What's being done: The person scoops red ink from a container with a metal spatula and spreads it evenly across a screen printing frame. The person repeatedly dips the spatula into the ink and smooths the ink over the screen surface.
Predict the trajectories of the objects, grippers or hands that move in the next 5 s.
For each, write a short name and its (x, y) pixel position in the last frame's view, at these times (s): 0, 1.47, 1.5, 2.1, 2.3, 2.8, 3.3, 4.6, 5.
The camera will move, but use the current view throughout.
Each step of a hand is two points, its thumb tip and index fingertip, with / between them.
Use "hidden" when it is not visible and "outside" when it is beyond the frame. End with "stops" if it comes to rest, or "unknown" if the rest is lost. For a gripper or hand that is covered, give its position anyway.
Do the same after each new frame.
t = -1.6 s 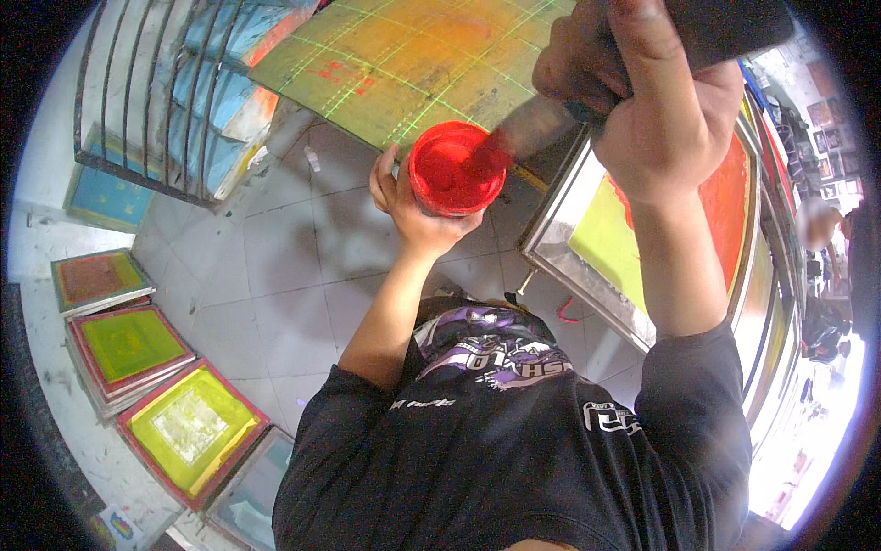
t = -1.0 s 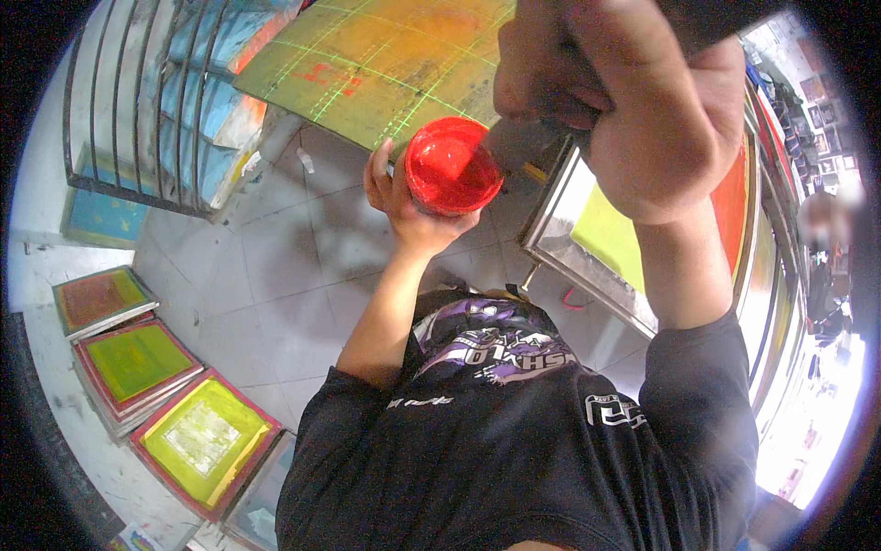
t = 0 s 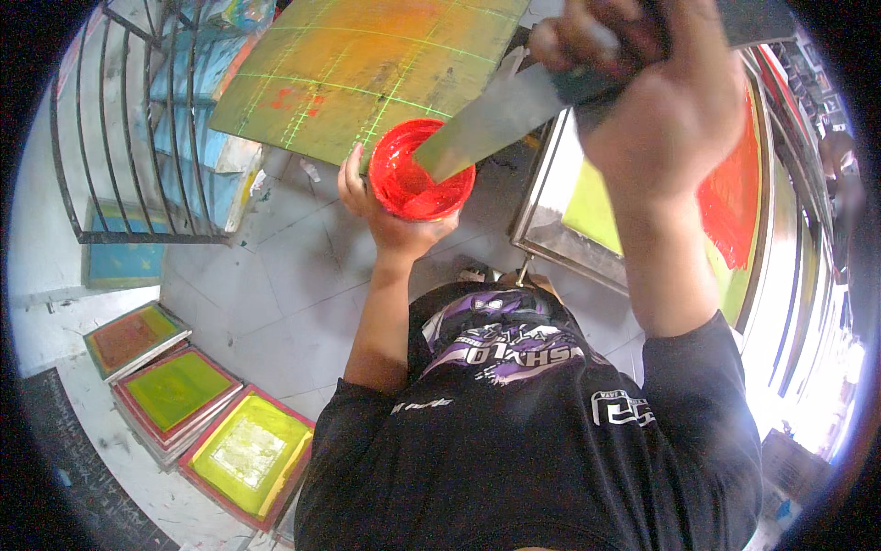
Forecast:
red ink container: (421, 171) (433, 170) (433, 170) (430, 165) (432, 163) (431, 163) (434, 163) hidden (434, 159)
metal spatula with black handle: (534, 96) (463, 177) (447, 175) (523, 137) (515, 112) (478, 123) (488, 129) (485, 143) (491, 140)

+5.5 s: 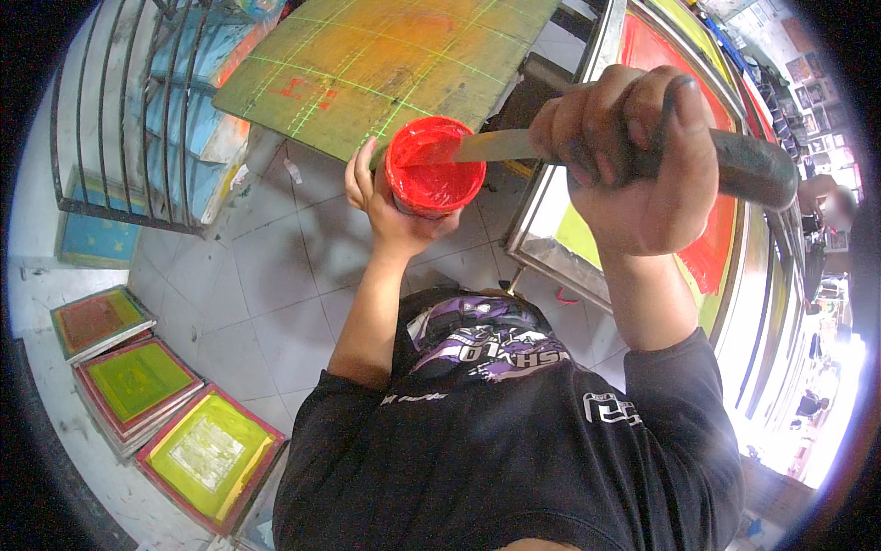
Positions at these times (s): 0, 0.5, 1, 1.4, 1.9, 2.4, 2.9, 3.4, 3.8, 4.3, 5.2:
metal spatula with black handle: (519, 143) (538, 135) (530, 138) (514, 154) (511, 155) (532, 99) (521, 133) (545, 143) (530, 144) (532, 133) (552, 170)
right hand: (729, 103)/(665, 152) (731, 59)/(661, 109) (742, 16)/(631, 65) (749, 105)/(612, 129) (749, 94)/(630, 119) unknown

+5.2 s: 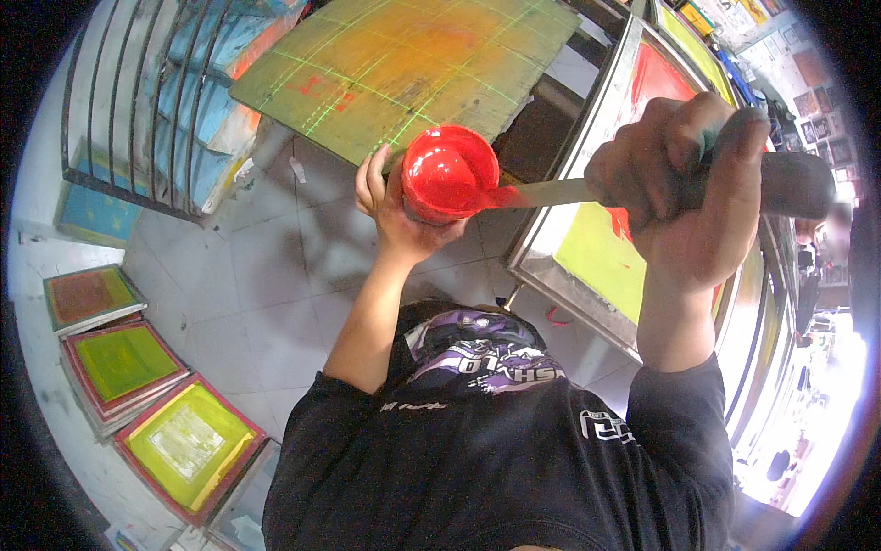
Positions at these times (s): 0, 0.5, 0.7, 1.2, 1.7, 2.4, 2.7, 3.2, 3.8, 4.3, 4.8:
metal spatula with black handle: (567, 191) (542, 209) (575, 196) (641, 146) (587, 169) (587, 156) (581, 147) (545, 118) (530, 104) (521, 124) (515, 157)
right hand: (767, 127)/(682, 167) (726, 284)/(623, 246) (784, 234)/(683, 224) unknown

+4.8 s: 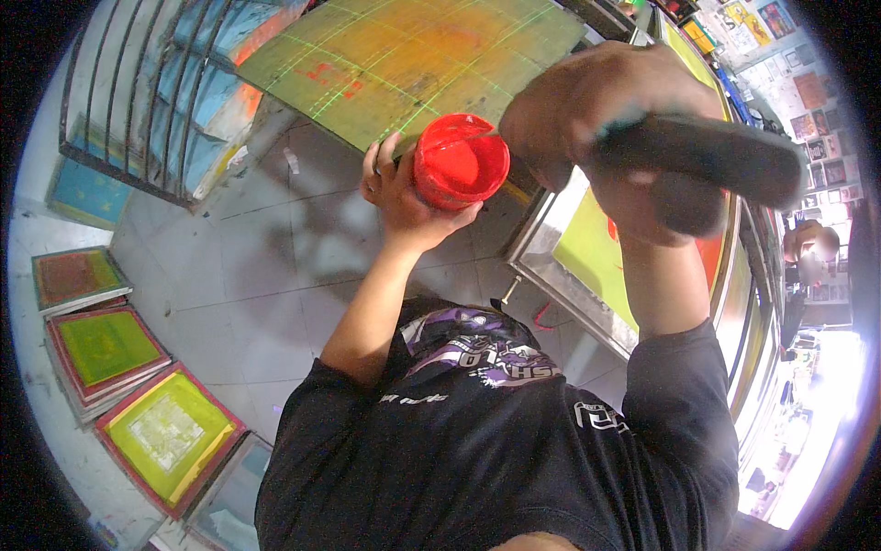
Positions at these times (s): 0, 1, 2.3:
red ink container: (460, 163) (460, 164) (441, 163)
metal spatula with black handle: (551, 134) (567, 105) (593, 131)
right hand: (689, 220)/(583, 144) (664, 8)/(635, 34) (751, 98)/(690, 110)

